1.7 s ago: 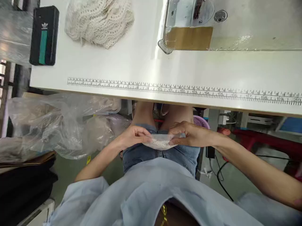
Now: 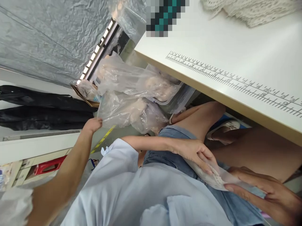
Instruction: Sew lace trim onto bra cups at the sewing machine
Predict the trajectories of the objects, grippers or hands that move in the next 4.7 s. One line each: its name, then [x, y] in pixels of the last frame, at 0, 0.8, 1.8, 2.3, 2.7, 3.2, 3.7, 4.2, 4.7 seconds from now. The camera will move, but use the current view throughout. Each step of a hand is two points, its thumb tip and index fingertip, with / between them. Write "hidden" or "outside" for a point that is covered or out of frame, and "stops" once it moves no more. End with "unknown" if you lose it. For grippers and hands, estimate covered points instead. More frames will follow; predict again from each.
stack of white lace and sheer mesh cup pieces: [221, 178] [205, 172] [206, 170] [206, 168] [206, 169] [207, 168] [208, 170] [207, 171] [227, 162]
left hand: [213, 182]/[218, 175] [222, 178]/[223, 173] [226, 178]/[226, 172] [230, 180]/[232, 175] [232, 177]/[230, 173] [240, 171]/[229, 171] [226, 179]/[226, 172] [224, 175]/[223, 172] [232, 173]/[234, 183]
right hand: [225, 188]/[222, 186] [239, 187]/[236, 192] [263, 202]/[244, 199] [250, 194]/[237, 190] [248, 192]/[236, 188] [249, 191]/[242, 193] [248, 195]/[237, 189] [241, 191]/[241, 187] [271, 200]/[255, 203]

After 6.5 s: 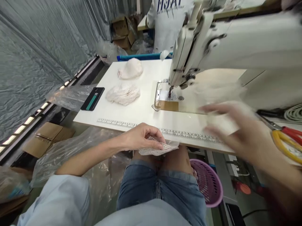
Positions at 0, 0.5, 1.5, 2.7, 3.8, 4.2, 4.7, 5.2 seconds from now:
white lace and mesh bra cup piece: [159, 148] [172, 117] [159, 131] [157, 165] [164, 163] [165, 167] [167, 168] [169, 173]
left hand: [166, 148]/[165, 145] [163, 116]/[163, 118] [156, 139]/[160, 134] [168, 165]/[169, 165] [172, 162]/[172, 170] [175, 166]/[174, 171] [174, 168]/[174, 173] [177, 176]/[177, 181]

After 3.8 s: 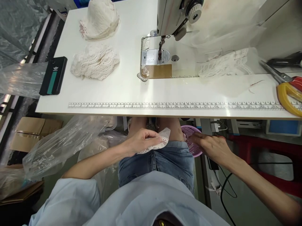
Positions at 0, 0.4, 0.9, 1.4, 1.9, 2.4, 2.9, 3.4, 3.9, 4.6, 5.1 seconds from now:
white lace and mesh bra cup piece: [157, 141] [158, 144] [160, 145] [163, 150] [160, 150] [151, 140] [180, 79] [169, 67] [172, 61] [172, 52] [172, 53]
left hand: [165, 138]/[165, 145] [168, 142]/[168, 146] [168, 144]/[168, 147] [171, 152]/[171, 154] [159, 155]/[153, 153] [145, 134]/[139, 128] [164, 73]/[165, 80] [152, 70]/[163, 70] [156, 64]/[164, 60] [156, 62]/[159, 66] [156, 63]/[160, 66]
right hand: [196, 137]/[191, 141] [171, 142]/[169, 143] [192, 133]/[190, 137] [173, 163]/[162, 140] [164, 157]/[170, 156] [167, 135]/[170, 129] [176, 59]/[175, 70] [172, 65]/[168, 60] [176, 55]/[172, 57] [168, 78]/[164, 72] [169, 77]/[164, 73]

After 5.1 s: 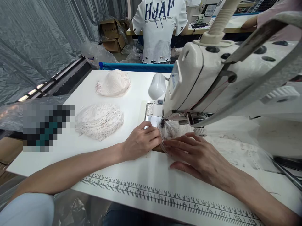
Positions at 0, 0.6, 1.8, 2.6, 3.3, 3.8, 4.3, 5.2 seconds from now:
white lace and mesh bra cup piece: [174, 133] [175, 133] [172, 129] [168, 127] [170, 210] outside outside outside
stack of white lace and sheer mesh cup pieces: [241, 154] [241, 154] [241, 154] [241, 154] [241, 154] [241, 154] [241, 154] [198, 150]
left hand: [157, 138]/[161, 140] [158, 140]/[164, 140] [157, 133]/[165, 131] [151, 129]/[159, 130] outside outside outside outside
right hand: [171, 161]/[165, 151] [170, 164]/[165, 153] [167, 162]/[165, 139] [167, 135]/[168, 132] [193, 192]/[187, 181] [195, 162]/[189, 156] outside/[172, 219] [220, 220]/[204, 201]

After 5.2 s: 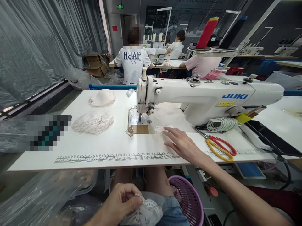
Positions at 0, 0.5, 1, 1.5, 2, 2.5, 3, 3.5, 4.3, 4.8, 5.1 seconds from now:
white lace and mesh bra cup piece: [146, 211] [139, 204] [130, 186] hidden hidden hidden hidden hidden hidden hidden hidden
stack of white lace and sheer mesh cup pieces: [163, 132] [171, 154] [152, 202] [134, 201] [138, 197] [130, 204] [131, 201] [134, 205] [131, 207] stops
left hand: [144, 200]/[139, 206] [139, 190]/[138, 198] [132, 182]/[134, 182] [131, 193]/[137, 190] [131, 193]/[132, 189] [130, 208]/[132, 201] [129, 211]/[131, 201] [131, 212]/[131, 208] [128, 208]/[126, 207] [128, 207]/[127, 207] [127, 205]/[125, 205]
right hand: [165, 146]/[162, 146] [159, 134]/[159, 132] [163, 214]/[161, 206] [136, 191]/[139, 191] [141, 192]/[146, 194] [140, 219]/[130, 188] [137, 209]/[143, 205] [141, 209]/[144, 204] [143, 207]/[143, 212] [142, 209]/[142, 210] [143, 211]/[140, 208]

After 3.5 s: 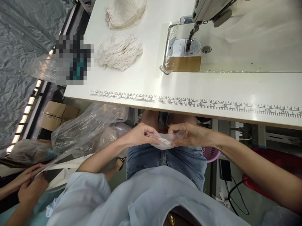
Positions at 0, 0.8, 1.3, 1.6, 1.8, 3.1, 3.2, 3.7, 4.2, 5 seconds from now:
stack of white lace and sheer mesh cup pieces: [164, 141] [160, 141] [158, 141] [158, 140] [157, 140] [159, 144] [156, 144] [151, 144] [154, 144] [154, 147]
left hand: [161, 144]/[161, 141] [157, 141]/[155, 139] [158, 140]/[156, 139] [157, 139]/[154, 138] [154, 140]/[151, 138] [154, 150]/[151, 148] [153, 150]/[148, 148] [145, 145]/[141, 144] [146, 147]/[142, 146] [152, 151]/[148, 149]
right hand: [172, 145]/[174, 143] [173, 145]/[172, 146] [172, 145]/[170, 144] [172, 146]/[169, 143] [168, 143]/[168, 143] [170, 147]/[163, 138] [174, 147]/[168, 129] [162, 144]/[162, 141] [164, 142]/[169, 142] [169, 151]/[158, 133]

